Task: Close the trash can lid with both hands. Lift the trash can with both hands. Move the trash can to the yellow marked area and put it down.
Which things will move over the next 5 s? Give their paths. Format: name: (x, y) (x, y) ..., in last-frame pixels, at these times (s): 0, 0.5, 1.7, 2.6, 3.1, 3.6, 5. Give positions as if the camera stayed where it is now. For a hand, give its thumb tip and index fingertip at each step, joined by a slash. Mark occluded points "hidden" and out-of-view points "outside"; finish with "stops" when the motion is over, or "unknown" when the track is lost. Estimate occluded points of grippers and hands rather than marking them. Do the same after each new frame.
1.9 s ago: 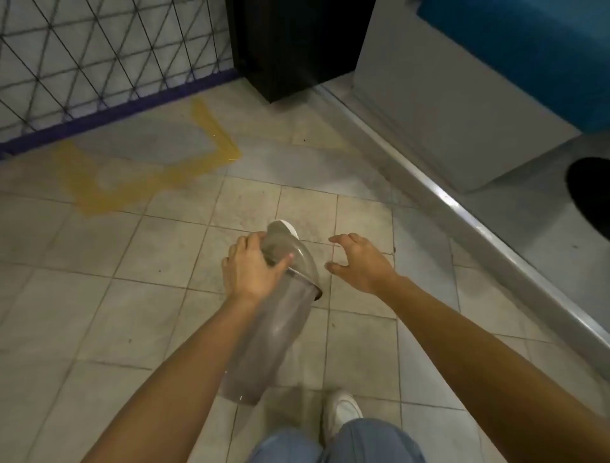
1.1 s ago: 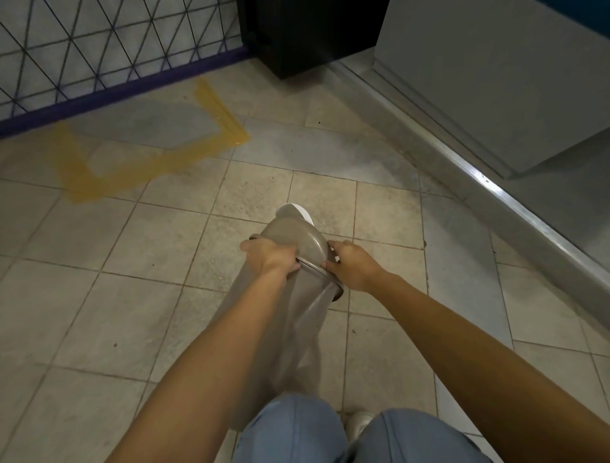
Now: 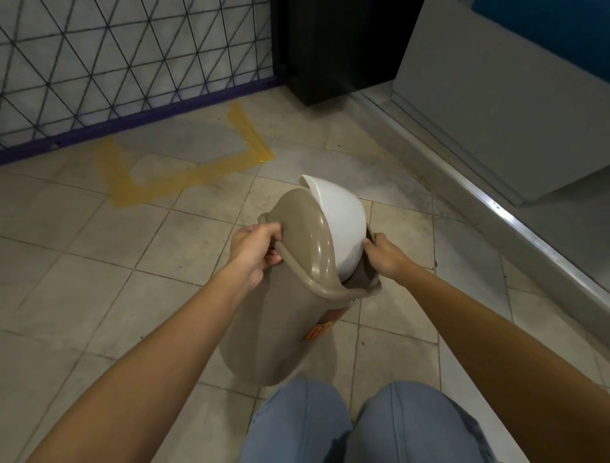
beige trash can with white swing lid: (297, 279) (297, 270) (267, 258) (243, 230) (237, 208) (229, 188) (195, 130)
left hand: (279, 239)/(275, 233) (249, 243)/(243, 237) (206, 266)/(198, 244) (245, 271)/(178, 218) (233, 249)/(177, 202) (230, 230)/(174, 191) (192, 165)/(148, 132)
right hand: (363, 236)/(369, 237) (352, 223)/(347, 245) (311, 300)/(312, 227) (280, 268)/(288, 188) (271, 245)/(276, 164) (266, 224)/(261, 146) (229, 160)/(229, 100)

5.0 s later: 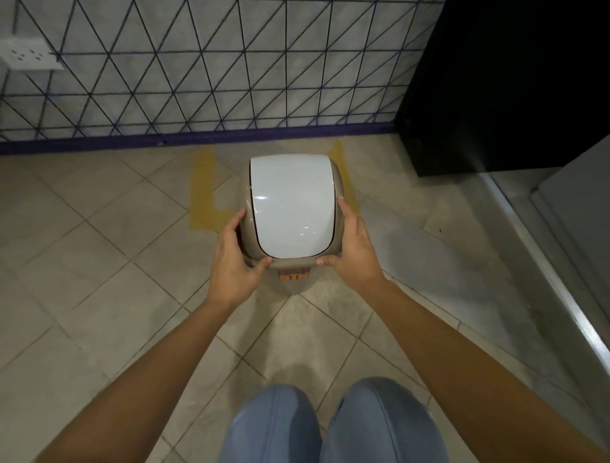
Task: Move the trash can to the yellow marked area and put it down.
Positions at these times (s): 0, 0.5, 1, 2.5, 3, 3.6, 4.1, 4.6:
beige trash can with white swing lid: (292, 220) (290, 190) (284, 169) (274, 128) (269, 103) (272, 88) stops
left hand: (274, 258)/(241, 210) (279, 229)/(236, 184) (277, 204)/(237, 166) (267, 159)/(232, 113) (260, 137)/(231, 92) (264, 118)/(234, 77) (261, 108)/(234, 72) (260, 111)/(235, 83)
right hand: (316, 265)/(342, 196) (310, 230)/(338, 174) (304, 206)/(327, 157) (293, 162)/(316, 111) (292, 138)/(309, 89) (293, 123)/(309, 75) (292, 114)/(307, 69) (287, 110)/(307, 72)

